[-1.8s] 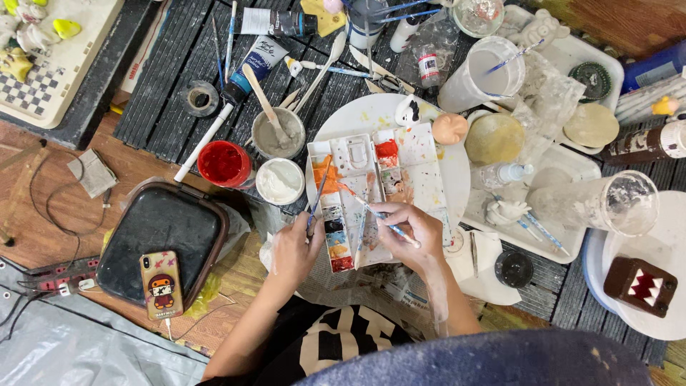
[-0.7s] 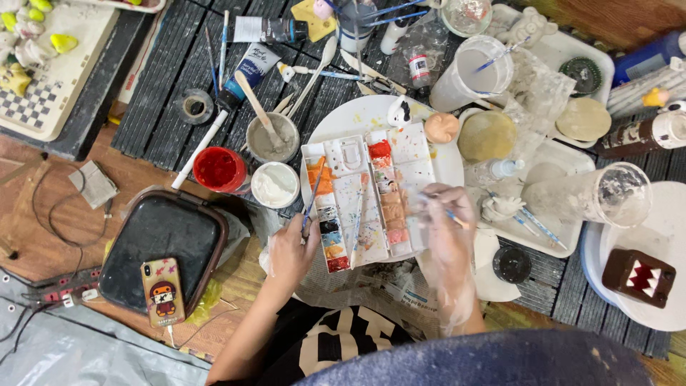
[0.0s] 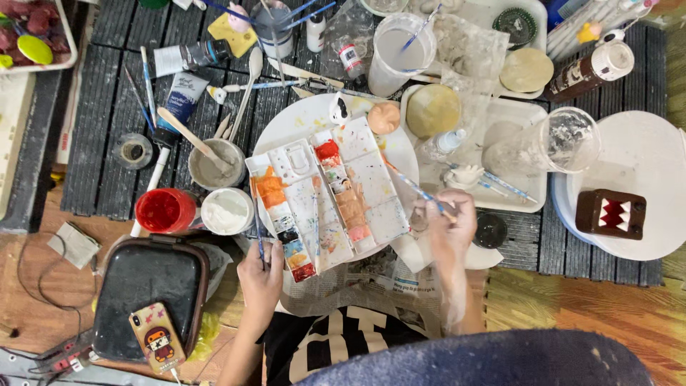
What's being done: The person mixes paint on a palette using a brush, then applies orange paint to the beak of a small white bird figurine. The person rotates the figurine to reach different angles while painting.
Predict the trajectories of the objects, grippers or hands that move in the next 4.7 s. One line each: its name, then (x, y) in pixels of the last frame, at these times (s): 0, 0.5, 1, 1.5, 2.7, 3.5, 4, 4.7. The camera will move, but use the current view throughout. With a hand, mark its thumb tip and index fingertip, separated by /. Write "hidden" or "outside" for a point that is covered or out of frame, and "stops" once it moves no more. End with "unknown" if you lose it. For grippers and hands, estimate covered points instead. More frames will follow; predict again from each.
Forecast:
white bird figurine with black crest: (339, 109) (339, 109) (339, 109) (339, 109) (322, 103) (356, 247) (354, 259) (357, 258)
dark blue paintbrush: (258, 223) (239, 225) (340, 211) (466, 216) (437, 224) (472, 293) (460, 293) (462, 293)
light blue and white paintbrush: (418, 190) (390, 194) (386, 207) (380, 203) stops
left hand: (277, 244)/(270, 259) (266, 245)/(268, 258) (333, 241)/(338, 249) (332, 174)/(315, 140) (324, 115)/(321, 89) (351, 267)/(346, 253) (357, 284)/(343, 256) (358, 281)/(346, 259)
right hand: (428, 206)/(438, 201) (394, 217)/(404, 219) (378, 240)/(389, 226) (468, 228)/(465, 215) (443, 223)/(434, 215) (459, 280)/(460, 277) (460, 298)/(447, 283) (460, 294)/(447, 282)

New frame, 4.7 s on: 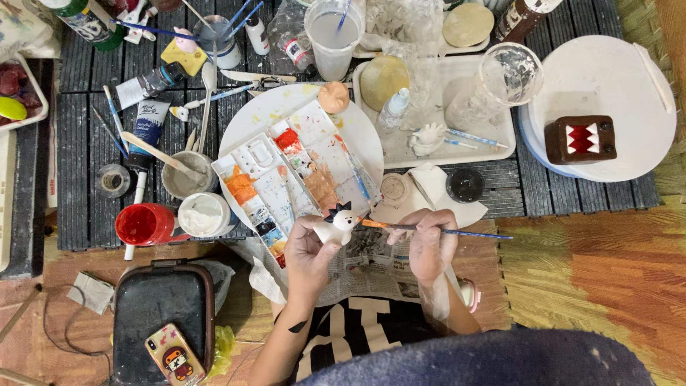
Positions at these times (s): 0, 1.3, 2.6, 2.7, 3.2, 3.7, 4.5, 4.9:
dark blue paintbrush: (436, 231) (430, 224) (433, 234) (433, 233) (443, 221) (432, 213) (446, 241) (452, 232)
left hand: (337, 242)/(324, 227) (333, 238)/(326, 216) (325, 237)/(327, 228) (327, 237)/(327, 228) (326, 236)/(329, 229) (334, 239)/(338, 230) (333, 237)/(334, 231) (336, 236)/(335, 219)
right hand: (433, 230)/(422, 224) (429, 224)/(417, 220) (426, 236)/(415, 229) (427, 237)/(416, 230) (436, 226)/(425, 219) (432, 215)/(421, 210) (426, 242)/(426, 227) (433, 229)/(431, 219)

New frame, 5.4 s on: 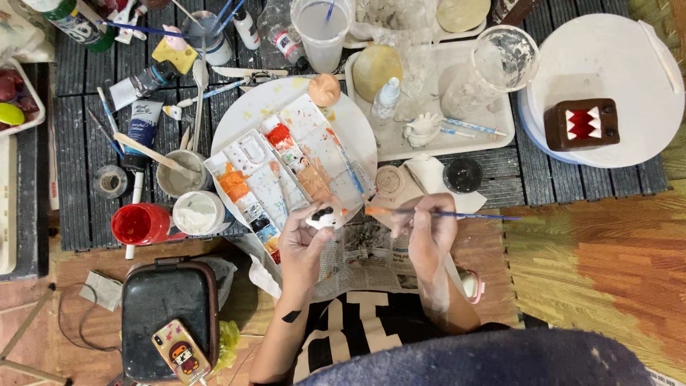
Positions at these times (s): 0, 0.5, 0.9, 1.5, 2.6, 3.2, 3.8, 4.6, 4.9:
white bird figurine with black crest: (324, 219) (330, 219) (333, 221) stops
dark blue paintbrush: (443, 214) (436, 221) (436, 214) (442, 212) (442, 224) (441, 221) (405, 230) (411, 228) (432, 225)
left hand: (331, 229)/(319, 207) (335, 232)/(323, 209) (336, 235)/(324, 212) (334, 235)/(323, 219) (330, 234)/(324, 225) (329, 234)/(324, 227) (318, 234)/(337, 215) (316, 233)/(335, 221) (331, 240)/(326, 227)
right hand: (420, 209)/(420, 205) (415, 219)/(410, 213) (419, 215)/(412, 208) (419, 209)/(415, 202) (412, 214)/(412, 210) (410, 215)/(413, 209) (386, 226)/(397, 219) (392, 222)/(402, 217) (411, 220)/(414, 216)

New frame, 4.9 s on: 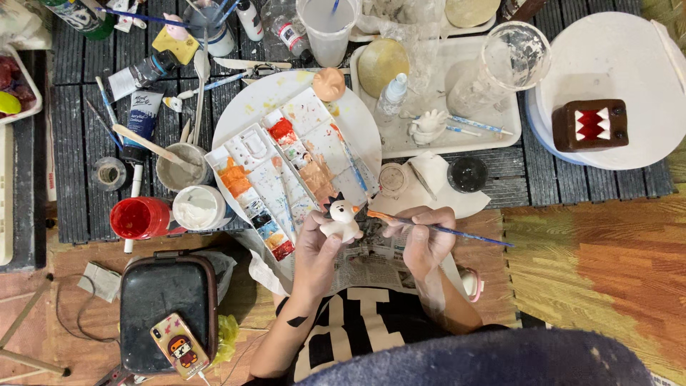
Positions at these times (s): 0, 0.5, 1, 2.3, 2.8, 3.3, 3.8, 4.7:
dark blue paintbrush: (439, 228) (435, 227) (437, 224) (443, 224) (443, 225) (443, 228) (459, 216) (414, 175)
left hand: (336, 238)/(331, 225) (341, 242)/(330, 229) (345, 243)/(333, 231) (345, 243)/(334, 230) (345, 245)/(332, 230) (343, 245)/(332, 229) (314, 227)/(327, 224) (303, 210)/(339, 211)
right hand: (418, 222)/(421, 218) (411, 220)/(414, 216) (412, 219)/(416, 213) (419, 220)/(419, 213) (417, 221)/(414, 216) (420, 225)/(419, 217) (436, 212)/(437, 204) (364, 194)/(364, 195)

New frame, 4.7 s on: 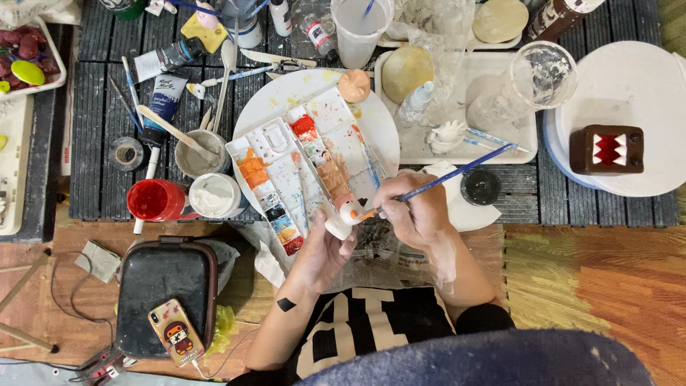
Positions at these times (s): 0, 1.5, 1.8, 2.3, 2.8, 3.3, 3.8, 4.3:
dark blue paintbrush: (435, 183) (422, 199) (443, 182) (415, 174) (429, 179) (424, 183) (469, 174) (436, 185)
left hand: (315, 208)/(350, 213) (323, 209)/(358, 214) (323, 209)/(357, 216) (325, 213)/(358, 215) (327, 211)/(360, 214) stops
right hand: (383, 196)/(384, 198) (374, 213)/(383, 201) (382, 209)/(396, 198) (365, 205)/(386, 197) (371, 206)/(388, 197) (367, 212)/(387, 199) (400, 191)/(408, 188) (373, 216)/(389, 196)

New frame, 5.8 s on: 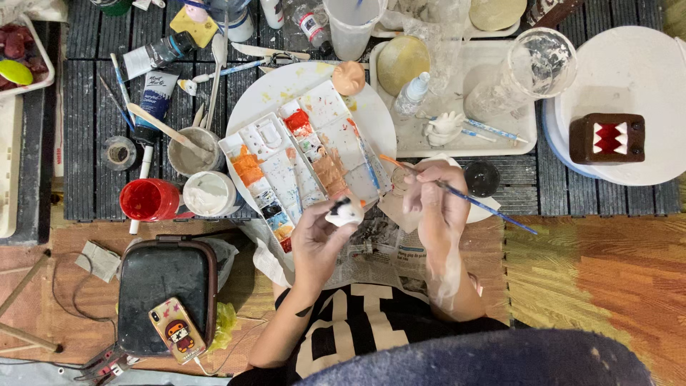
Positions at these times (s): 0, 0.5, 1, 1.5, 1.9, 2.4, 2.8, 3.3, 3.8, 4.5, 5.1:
white bird figurine with black crest: (344, 212) (345, 219) (350, 221) (346, 222) (207, 230) (180, 243) (176, 246) (202, 232) (285, 224) (309, 226) (314, 226)
dark blue paintbrush: (458, 194) (462, 205) (461, 207) (452, 194) (415, 157) (288, 138) (271, 141) (308, 135) (397, 210) (417, 191) (414, 184)
left hand: (352, 229)/(337, 208) (342, 228)/(331, 211) (341, 234)/(335, 215) (341, 233)/(333, 217) (218, 231)/(189, 230) (192, 245)/(157, 244) (192, 248)/(156, 245) (213, 239)/(185, 232) (282, 232)/(265, 224) (308, 239)/(295, 221) (313, 238)/(301, 223)
right hand: (429, 185)/(426, 180) (425, 209)/(421, 204) (420, 211)/(418, 205) (417, 201)/(416, 199) (393, 144)/(390, 134) (271, 149)/(273, 141) (254, 152)/(255, 147) (292, 148)/(294, 139) (384, 211)/(384, 201) (406, 194)/(400, 190) (410, 181)/(403, 182)

